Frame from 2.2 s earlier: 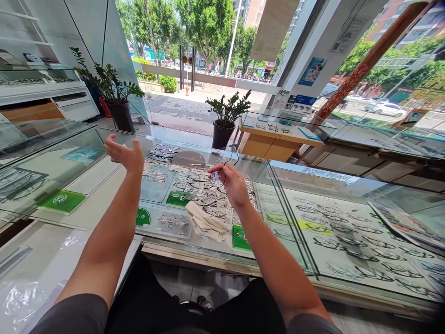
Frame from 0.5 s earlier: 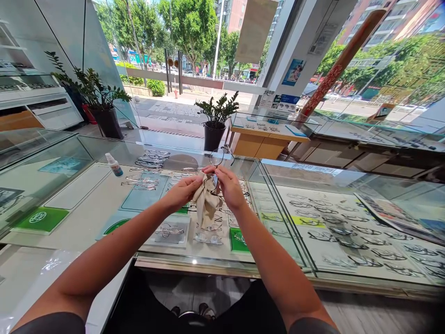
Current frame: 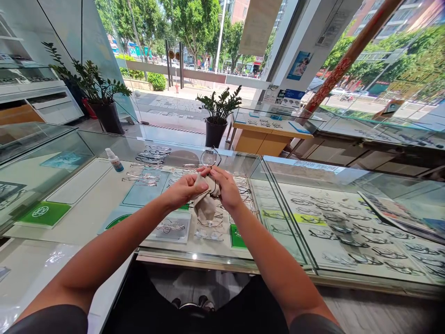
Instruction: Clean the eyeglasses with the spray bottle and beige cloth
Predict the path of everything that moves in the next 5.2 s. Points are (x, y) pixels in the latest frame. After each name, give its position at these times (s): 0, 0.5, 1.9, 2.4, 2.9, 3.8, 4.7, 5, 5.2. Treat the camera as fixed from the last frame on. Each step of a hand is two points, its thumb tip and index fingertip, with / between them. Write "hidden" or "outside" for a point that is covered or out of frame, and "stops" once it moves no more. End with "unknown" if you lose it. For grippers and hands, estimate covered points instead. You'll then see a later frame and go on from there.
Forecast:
black round-framed eyeglasses: (211, 171) (210, 170) (208, 169) (206, 167) (201, 170) (199, 173) stops
beige cleaning cloth: (205, 198) (206, 196) (199, 197) (192, 182) stops
left hand: (209, 186)/(209, 187) (212, 192)/(213, 185) (204, 175)/(205, 186) (191, 158)/(199, 166) (194, 164)/(196, 176) (201, 171)/(199, 173) (200, 169)/(203, 173) (201, 171)/(203, 174) (203, 175)/(204, 173)
right hand: (210, 169)/(203, 177) (210, 169)/(203, 175) (209, 170)/(201, 174) (209, 171)/(200, 178) (202, 175)/(196, 184) (200, 179)/(195, 191) stops

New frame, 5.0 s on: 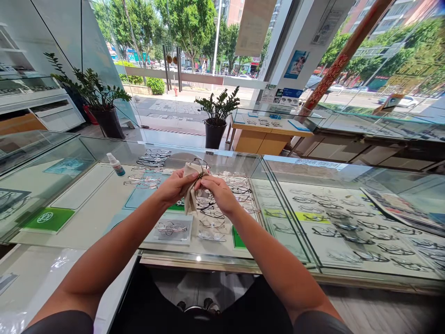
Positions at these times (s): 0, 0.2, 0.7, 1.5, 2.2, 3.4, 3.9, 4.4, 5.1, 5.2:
black round-framed eyeglasses: (200, 173) (199, 174) (198, 178) (198, 179) (197, 178) (202, 183) (227, 165) (223, 167) (205, 180) (205, 180)
beige cleaning cloth: (191, 188) (190, 185) (187, 188) (188, 187) (188, 187) (190, 183) (198, 218) (204, 226) stops
left hand: (200, 173)/(203, 175) (203, 177)/(204, 174) (200, 172)/(200, 177) (201, 175)/(196, 177) (200, 174)/(196, 177) (189, 160)/(194, 169) (212, 193)/(216, 207) (223, 216)/(226, 213) (194, 173)/(192, 178) (195, 174)/(194, 174)
right hand: (199, 179)/(196, 191) (199, 180)/(196, 192) (196, 185)/(194, 198) (197, 186)/(194, 198) (197, 186)/(193, 197) (204, 179)/(199, 189) (230, 161)/(223, 169) (226, 164)/(219, 172) (217, 174)/(214, 186) (217, 176)/(214, 188)

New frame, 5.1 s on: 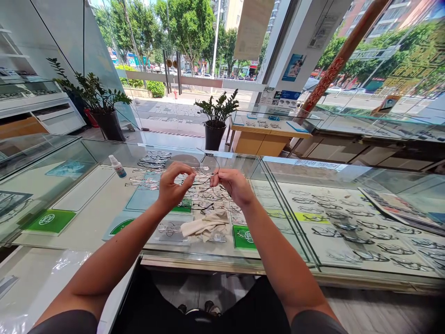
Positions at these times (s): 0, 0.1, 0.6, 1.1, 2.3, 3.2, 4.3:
black round-framed eyeglasses: (205, 181) (205, 181) (207, 184) (206, 183) (212, 184) (196, 159) (213, 100)
left hand: (194, 174)/(192, 179) (195, 175)/(194, 175) (206, 187)/(201, 162) (205, 186)/(202, 164) (212, 202)/(214, 177) (189, 165)/(169, 147) (197, 116)/(145, 75)
right hand: (217, 174)/(214, 186) (216, 176)/(214, 188) (214, 185)/(213, 197) (212, 184)/(211, 196) (214, 176)/(209, 176) (228, 167)/(227, 172) (246, 128)/(258, 89)

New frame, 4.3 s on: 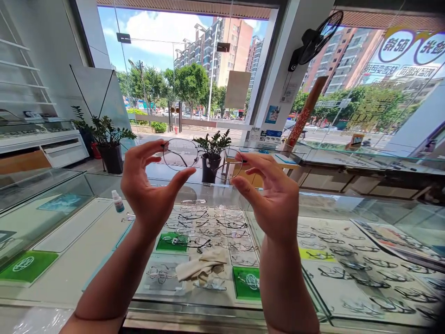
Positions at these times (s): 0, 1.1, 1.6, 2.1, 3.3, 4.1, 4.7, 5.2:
left hand: (196, 168)/(162, 143) (202, 172)/(173, 148) (204, 174)/(178, 150) (208, 176)/(179, 151) (202, 167)/(184, 145) (204, 171)/(181, 146) (203, 169)/(180, 142) (205, 173)/(180, 149)
right hand: (231, 177)/(236, 154) (236, 174)/(241, 150) (233, 174)/(237, 153) (228, 175)/(229, 156) (230, 171)/(241, 150) (231, 173)/(238, 149) (232, 173)/(245, 142) (233, 173)/(242, 142)

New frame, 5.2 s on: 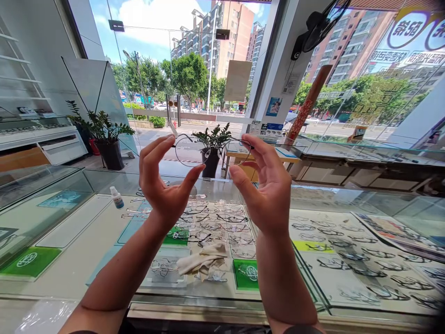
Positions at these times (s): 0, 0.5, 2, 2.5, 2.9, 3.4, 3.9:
black round-framed eyeglasses: (211, 150) (212, 151) (215, 176) (218, 183) (217, 185) (215, 186) (221, 171)
left hand: (204, 167)/(176, 142) (205, 167)/(177, 140) (220, 186)/(203, 150) (204, 187)/(206, 157) (203, 194)/(203, 164) (210, 189)/(199, 174) (206, 163)/(194, 177)
right hand: (233, 167)/(243, 135) (258, 157)/(245, 141) (218, 172)/(216, 176) (221, 172)/(220, 184) (220, 176)/(218, 187) (218, 180)/(215, 190) (222, 161)/(221, 167)

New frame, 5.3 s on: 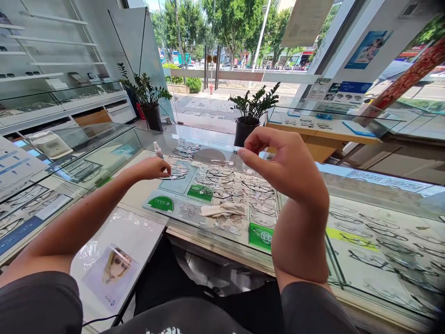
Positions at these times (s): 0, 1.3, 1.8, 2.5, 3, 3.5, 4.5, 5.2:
thin pinkish-framed eyeglasses: hidden hidden hidden (232, 149) (234, 159) stops
left hand: (169, 175)/(168, 177) (165, 172)/(169, 172) (172, 165)/(173, 166) (231, 153)/(226, 156) (231, 161)/(228, 165) (230, 160)/(229, 165) (231, 162)/(232, 163) (233, 163)/(233, 163)
right hand: (238, 151)/(247, 160) (244, 157)/(244, 159) (243, 154)/(236, 149) (242, 161)/(246, 162) (233, 167)/(238, 167) (239, 172)/(240, 171) (241, 169)/(242, 168) (234, 164)/(234, 168)

